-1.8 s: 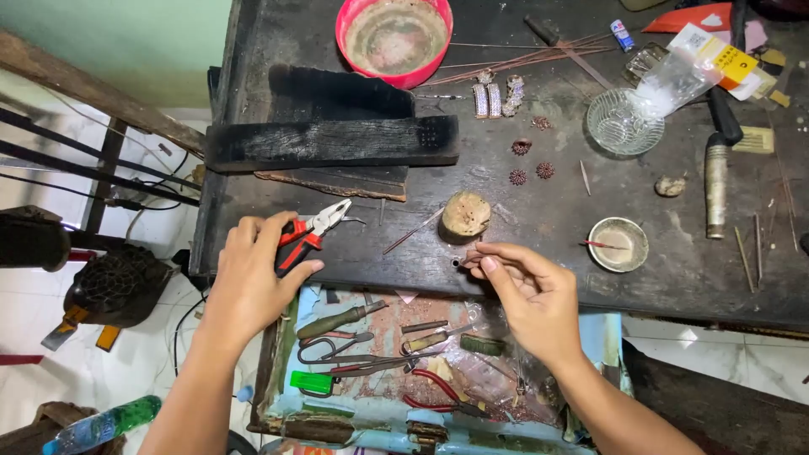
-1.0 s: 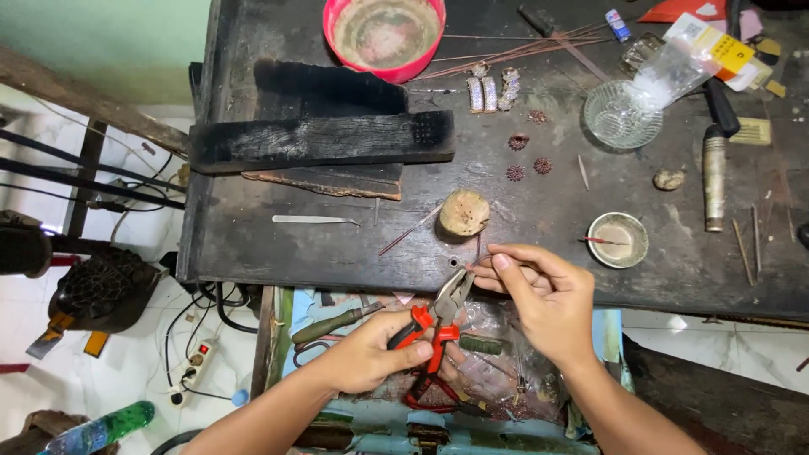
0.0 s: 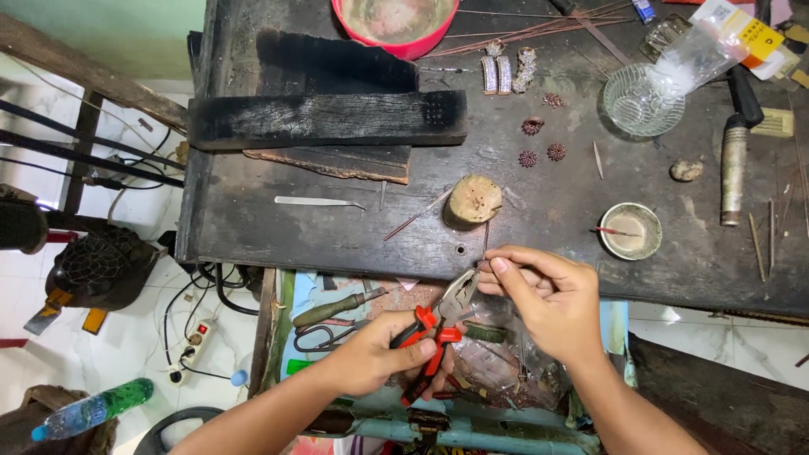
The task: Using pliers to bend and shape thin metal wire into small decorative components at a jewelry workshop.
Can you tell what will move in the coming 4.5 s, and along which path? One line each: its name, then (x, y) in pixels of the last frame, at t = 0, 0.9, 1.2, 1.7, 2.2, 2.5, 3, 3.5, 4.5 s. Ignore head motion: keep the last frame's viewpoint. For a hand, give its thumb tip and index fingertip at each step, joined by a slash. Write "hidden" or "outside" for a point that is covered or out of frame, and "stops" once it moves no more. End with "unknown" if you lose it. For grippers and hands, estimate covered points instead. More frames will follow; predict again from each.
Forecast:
red and black handled pliers: (439, 326) (409, 347) (409, 346) (411, 345) (414, 346) (414, 345) (417, 349) (426, 366) (424, 362)
small curved metal wire ring: (482, 263) (442, 289) (440, 289) (440, 289) (440, 289) (439, 288) (441, 290) (453, 308) (452, 303)
left hand: (436, 347)/(447, 361) (409, 355)/(424, 376) (408, 352)/(420, 375) (413, 350)/(420, 378) (417, 349)/(427, 376) (418, 350)/(427, 377) (418, 354)/(435, 376) (429, 382)/(450, 396) (425, 376)/(447, 388)
right hand: (496, 266)/(489, 259) (454, 292)/(434, 298) (453, 293)/(434, 297) (450, 295)/(433, 293) (448, 299)/(432, 292) (448, 301)/(434, 290) (451, 302)/(437, 288) (466, 309)/(443, 309) (463, 301)/(444, 308)

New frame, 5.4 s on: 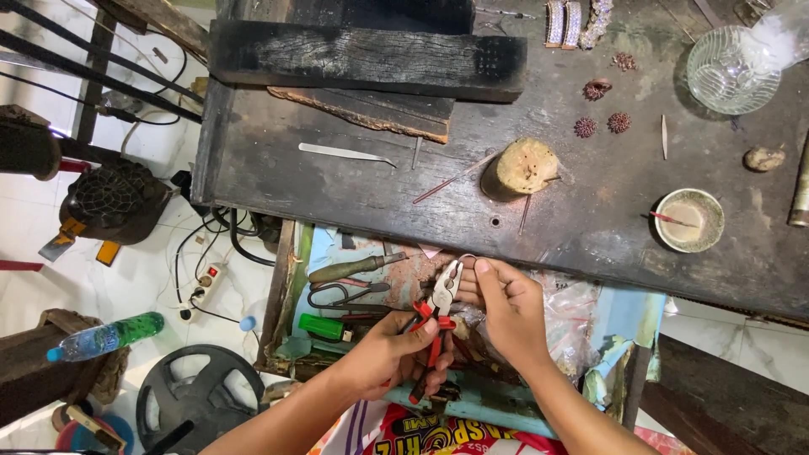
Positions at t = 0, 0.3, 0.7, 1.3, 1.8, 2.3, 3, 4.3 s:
red and black handled pliers: (435, 316) (436, 317) (436, 316) (436, 316) (435, 316) (437, 316) (439, 315) (449, 338)
small curved metal wire ring: (468, 260) (466, 260) (467, 260) (466, 259) (467, 260) (466, 260) (466, 259) (480, 281)
left hand: (438, 323)/(444, 349) (437, 325)/(449, 351) (437, 327)/(458, 344) (437, 329)/(457, 346) (437, 324)/(445, 350) (439, 320)/(446, 351) (441, 318)/(450, 349) (453, 357)/(477, 365)
right hand: (480, 265)/(456, 267) (479, 265)/(458, 259) (480, 264)/(460, 262) (479, 263)/(455, 262) (479, 265)/(460, 255) (479, 268)/(461, 260) (476, 270)/(459, 258) (493, 299)/(472, 260)

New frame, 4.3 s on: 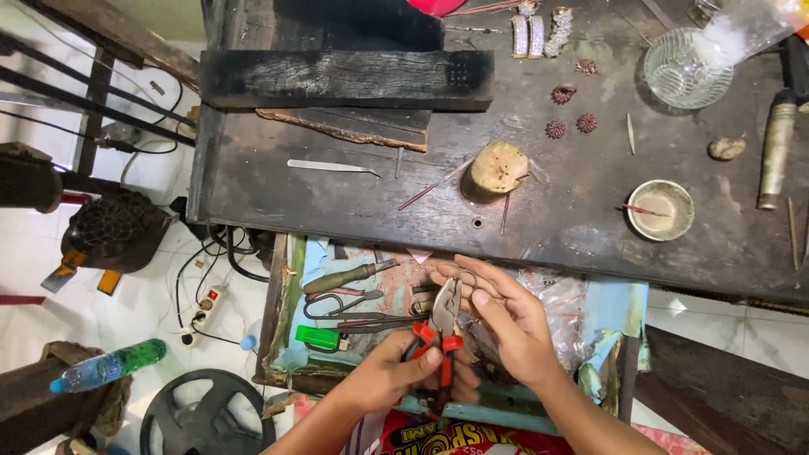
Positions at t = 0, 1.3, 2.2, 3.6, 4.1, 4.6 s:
red and black handled pliers: (439, 336) (473, 361) (455, 342) (439, 337) stops
small curved metal wire ring: (465, 279) (488, 295) (494, 283) (482, 279) (488, 280) (479, 283)
left hand: (442, 354)/(468, 362) (472, 384)/(499, 390) (459, 362)/(478, 361) (439, 353)/(466, 363) (452, 353)/(470, 364) (447, 355)/(467, 363)
right hand: (477, 295)/(457, 260) (515, 313)/(485, 266) (511, 283)/(503, 275) unknown

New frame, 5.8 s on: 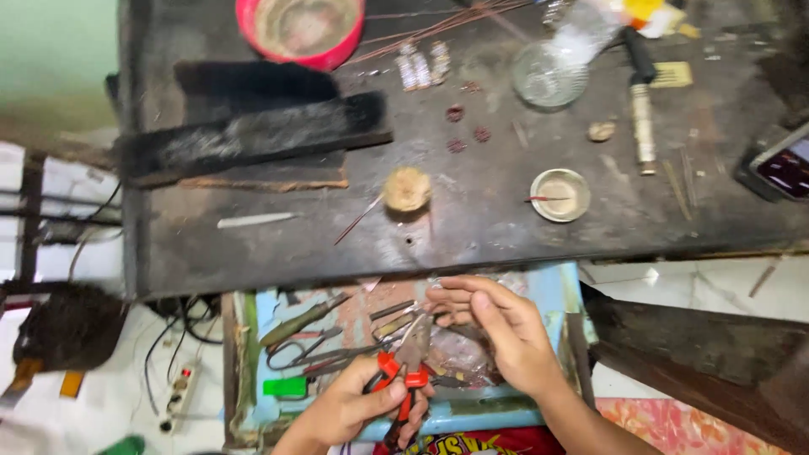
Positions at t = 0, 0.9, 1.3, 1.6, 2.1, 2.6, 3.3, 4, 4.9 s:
red and black handled pliers: (403, 370) (392, 366) (392, 364) (389, 361) (384, 349) (381, 344) (380, 343) (383, 341) (387, 343)
small curved metal wire ring: (432, 307) (425, 304) (424, 301) (417, 301) (411, 290) (409, 284) stops
left hand: (408, 384)/(431, 395) (391, 384)/(417, 400) (391, 381)/(415, 392) (391, 373)/(413, 385) (386, 357)/(402, 379) (385, 350)/(402, 374) (380, 349)/(395, 370) (384, 347)/(399, 370) (389, 344)/(404, 373)
right hand: (476, 296)/(440, 287) (441, 302)/(426, 297) (441, 300)/(426, 295) (433, 299)/(416, 291) (419, 285)/(401, 294) (415, 280)/(401, 292) (415, 278)/(400, 290) (413, 282)/(397, 284) (416, 287)/(400, 280)

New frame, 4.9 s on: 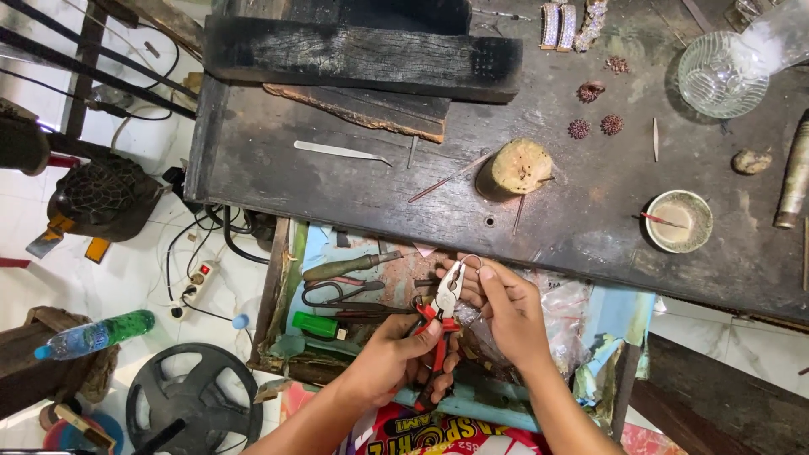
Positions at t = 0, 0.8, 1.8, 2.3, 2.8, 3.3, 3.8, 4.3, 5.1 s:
red and black handled pliers: (440, 318) (443, 318) (451, 320) (460, 352) (455, 355) (449, 347) (444, 327) (441, 312) (443, 311)
small curved metal wire ring: (471, 262) (469, 262) (470, 262) (485, 295) (484, 302) (477, 293) (472, 275) (467, 260) (465, 259)
left hand: (444, 321)/(450, 353) (447, 318)/(460, 352) (454, 322)/(469, 355) (468, 371)/(494, 371) (460, 374)/(490, 375) (455, 361)/(479, 373) (450, 339)/(462, 362) (447, 319)/(461, 344) (448, 313)/(461, 343)
right hand: (484, 271)/(463, 256) (479, 271)/(459, 255) (481, 275)/(466, 255) (493, 312)/(484, 279) (495, 316)/(483, 283) (485, 309)/(473, 279) (483, 295)/(466, 259) (477, 274)/(458, 254) (474, 273)/(456, 253)

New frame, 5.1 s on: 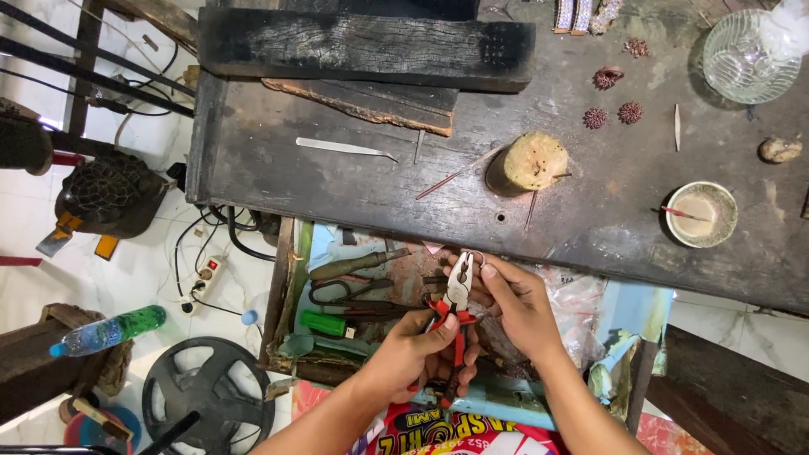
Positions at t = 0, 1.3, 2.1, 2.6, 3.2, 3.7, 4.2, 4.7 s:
red and black handled pliers: (453, 312) (464, 337) (458, 317) (457, 314) (455, 313) (470, 350) (475, 373) (470, 370)
small curved metal wire ring: (475, 258) (479, 277) (468, 258) (467, 257) (467, 257) (490, 284) (504, 303) (515, 295)
left hand: (459, 315)/(472, 345) (469, 355)/(490, 359) (464, 328)/(481, 341) (464, 325)/(471, 350) (463, 323)/(472, 344) (472, 379)/(501, 362) (472, 401)/(507, 381) (471, 397)/(505, 379)
right hand: (485, 272)/(466, 251) (500, 295)/(472, 268) (484, 271)/(459, 254) (484, 268)/(458, 251) (482, 267)/(455, 251) (520, 292)/(485, 276) (543, 307)/(497, 289) (526, 304)/(519, 309)

